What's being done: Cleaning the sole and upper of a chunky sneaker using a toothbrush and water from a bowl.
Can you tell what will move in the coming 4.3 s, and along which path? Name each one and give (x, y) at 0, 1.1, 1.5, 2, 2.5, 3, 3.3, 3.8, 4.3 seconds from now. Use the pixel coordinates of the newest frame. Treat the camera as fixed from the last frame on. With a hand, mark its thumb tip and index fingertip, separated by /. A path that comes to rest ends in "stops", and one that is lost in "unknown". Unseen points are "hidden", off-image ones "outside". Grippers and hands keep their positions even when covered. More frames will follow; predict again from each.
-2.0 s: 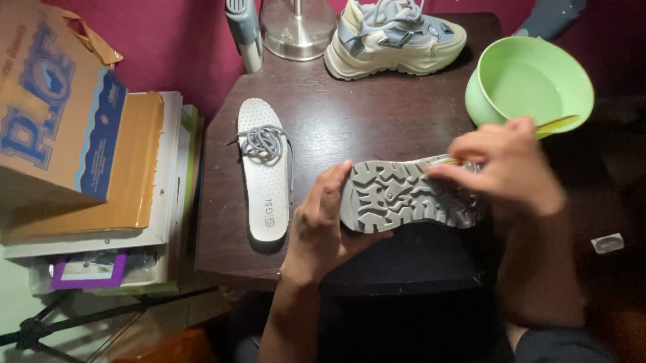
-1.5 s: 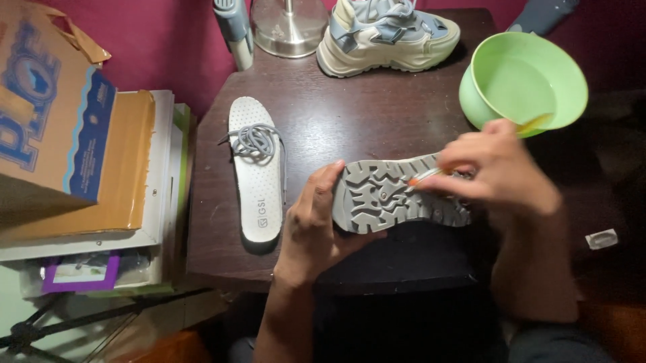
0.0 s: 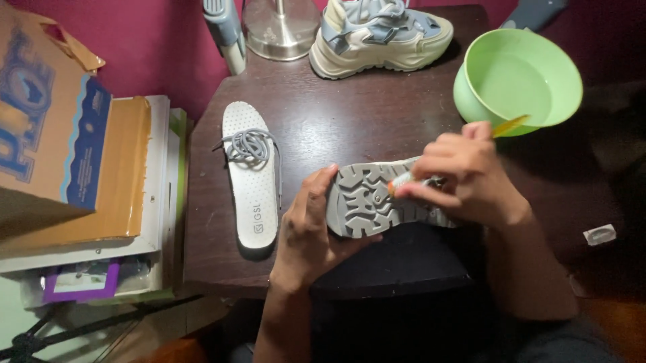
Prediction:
unlaced white and blue chunky sneaker: (389, 200) (400, 193) (400, 192) (378, 180) (371, 177) (371, 176) (374, 174) (374, 173) (367, 174)
yellow toothbrush: (459, 153) (488, 157) (507, 158) (492, 156) (508, 173) (482, 176) (475, 171) (493, 169) (457, 176)
left hand: (380, 238)/(332, 169) (380, 236)/(332, 168) (380, 237)/(331, 168) (360, 212)/(315, 171) (359, 211)/(303, 169) (358, 209)/(305, 171) (358, 209)/(305, 171) (356, 206)/(303, 169) (356, 204)/(297, 164)
right hand: (395, 192)/(419, 188) (430, 208)/(453, 200) (448, 212)/(478, 200) (426, 175)/(442, 180) (432, 160)/(450, 173) (450, 176)/(418, 147) (453, 175)/(426, 149) (480, 176)/(453, 155) (440, 182)/(419, 165)

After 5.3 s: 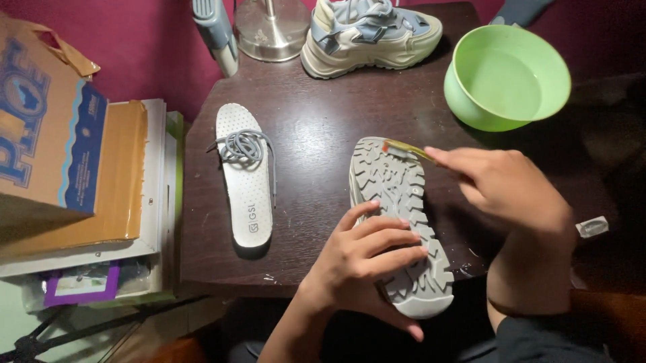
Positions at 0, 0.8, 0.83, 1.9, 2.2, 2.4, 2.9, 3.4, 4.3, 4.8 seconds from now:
unlaced white and blue chunky sneaker: (401, 220) (397, 214) (397, 213) (398, 211) (395, 212) (393, 212) (384, 213) stops
yellow toothbrush: (451, 164) (437, 157) (441, 162) (452, 149) (464, 150) (439, 146) (439, 157) (437, 169) (449, 172) (426, 184)
left hand: (424, 342)/(424, 252) (413, 316)/(405, 219) (412, 318)/(405, 219) (416, 320)/(406, 219) (412, 319)/(405, 218) (413, 320)/(403, 219) (403, 320)/(395, 222) (405, 319)/(397, 222) (400, 319)/(392, 221) (411, 308)/(403, 244)
right hand: (471, 182)/(427, 151) (436, 168)/(414, 147) (447, 172)/(423, 151) (463, 159)/(433, 139) (472, 157)/(447, 140) (447, 154)/(419, 134) (450, 168)/(426, 145) (452, 182)/(426, 162) (470, 185)/(436, 167) (432, 202)/(408, 185)

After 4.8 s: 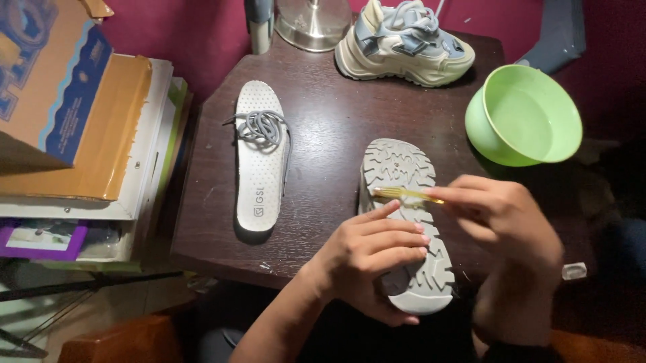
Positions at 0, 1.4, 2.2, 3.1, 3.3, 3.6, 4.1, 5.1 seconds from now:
unlaced white and blue chunky sneaker: (406, 222) (404, 218) (404, 217) (409, 216) (400, 197) (384, 187) (397, 169) (380, 169)
yellow toothbrush: (444, 202) (485, 214) (447, 232) (489, 244) (494, 162) (467, 133) (437, 162) (559, 139)
left hand: (421, 321)/(423, 256) (425, 319)/(426, 286) (422, 317)/(424, 290) (426, 321)/(401, 275) (391, 286)/(404, 271) (371, 236)/(360, 189) (354, 198)/(337, 160) (379, 220)/(335, 201)
right hand: (447, 221)/(425, 199) (498, 225)/(469, 211) (464, 253)/(433, 238) (514, 246)/(478, 244) (503, 178)/(497, 155) (452, 153)/(453, 138) (437, 164)/(435, 136) (581, 138)/(567, 127)

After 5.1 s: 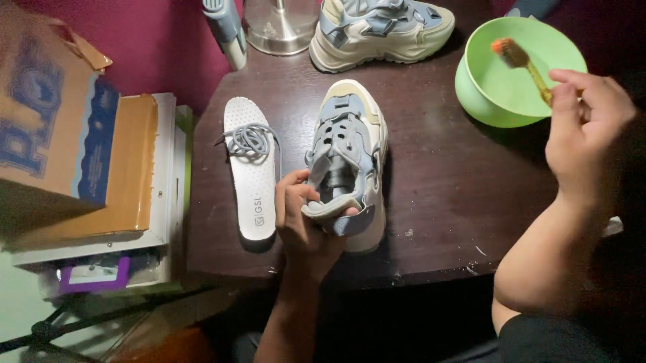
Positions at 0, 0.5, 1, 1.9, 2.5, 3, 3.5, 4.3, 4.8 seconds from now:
unlaced white and blue chunky sneaker: (349, 161) (351, 159) (347, 159) (364, 173) (320, 216) (325, 171) (339, 173) stops
yellow toothbrush: (545, 91) (535, 89) (564, 76) (434, 143) (348, 201) (367, 169) (426, 129) (393, 175) (410, 161)
left hand: (354, 211)/(315, 199) (331, 202)/(312, 185) (314, 197)/(305, 204) (331, 213)/(315, 200) (302, 271)/(272, 270) (278, 211)/(266, 205) (296, 208)/(286, 198) (301, 208)/(297, 196) (308, 208)/(308, 198)
right hand: (568, 85)/(553, 76) (542, 92)/(533, 85) (574, 94)/(576, 66) (418, 147)/(422, 149) (330, 223)/(340, 211) (343, 205)/(353, 183) (399, 140)/(411, 136) (365, 200)/(376, 184) (381, 177)/(392, 167)

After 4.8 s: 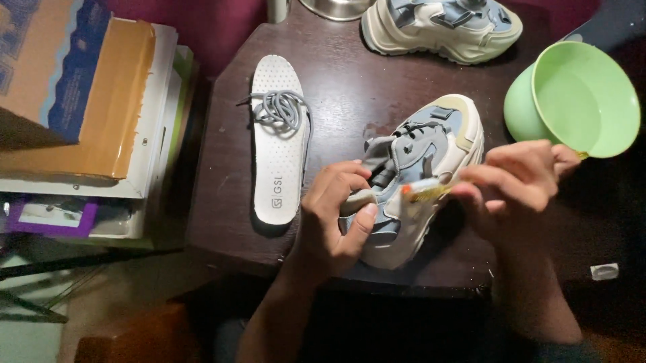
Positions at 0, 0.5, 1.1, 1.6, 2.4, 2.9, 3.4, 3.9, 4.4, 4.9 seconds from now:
unlaced white and blue chunky sneaker: (419, 173) (414, 173) (406, 166) (411, 164) (421, 166) (423, 166) (425, 166) (427, 165) (422, 167) (419, 168)
yellow toothbrush: (490, 176) (495, 176) (471, 166) (489, 143) (491, 156) (481, 166) (469, 176) (469, 184) (499, 159) (488, 164)
left hand: (370, 207)/(368, 195) (356, 200)/(357, 183) (351, 191)/(355, 182) (422, 254)/(368, 179) (429, 255)/(377, 180) (434, 257)/(380, 182) (433, 260)/(383, 185) (433, 256)/(383, 185) (429, 259)/(377, 184) (427, 258)/(375, 180)
right hand: (453, 188)/(459, 177) (457, 182)/(464, 172) (430, 191)/(453, 173) (440, 161)/(464, 152) (440, 192)/(463, 163) (436, 205)/(452, 176) (414, 205)/(439, 184) (409, 204)/(433, 190) (451, 164)/(470, 170) (452, 187)/(463, 178)

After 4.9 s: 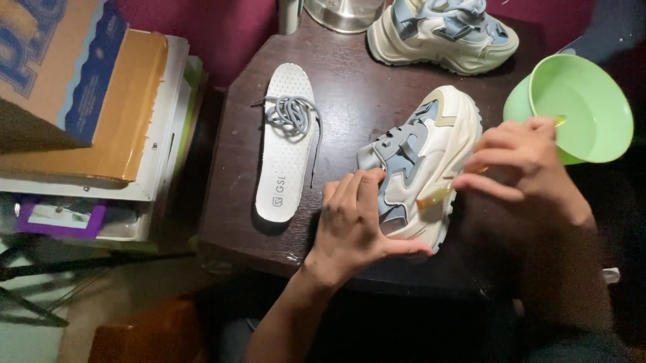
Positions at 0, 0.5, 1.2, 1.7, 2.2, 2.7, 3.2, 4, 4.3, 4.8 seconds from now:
yellow toothbrush: (489, 164) (470, 180) (500, 154) (465, 180) (491, 169) (505, 160) (489, 168) (481, 163) (482, 163) (472, 186)
left hand: (432, 252)/(381, 179) (430, 255)/(382, 176) (433, 252)/(383, 176) (433, 246)/(385, 179) (443, 252)/(393, 182) (446, 256)/(402, 177) (437, 250)/(391, 181) (413, 243)/(366, 178) stops
right hand: (455, 186)/(465, 178) (434, 213)/(449, 195) (447, 175)/(476, 163) (424, 226)/(451, 193) (412, 188)/(461, 173) (433, 174)/(475, 165) (436, 190)/(469, 178) (475, 166)/(461, 156) (480, 166)/(465, 152) (469, 191)/(460, 185)

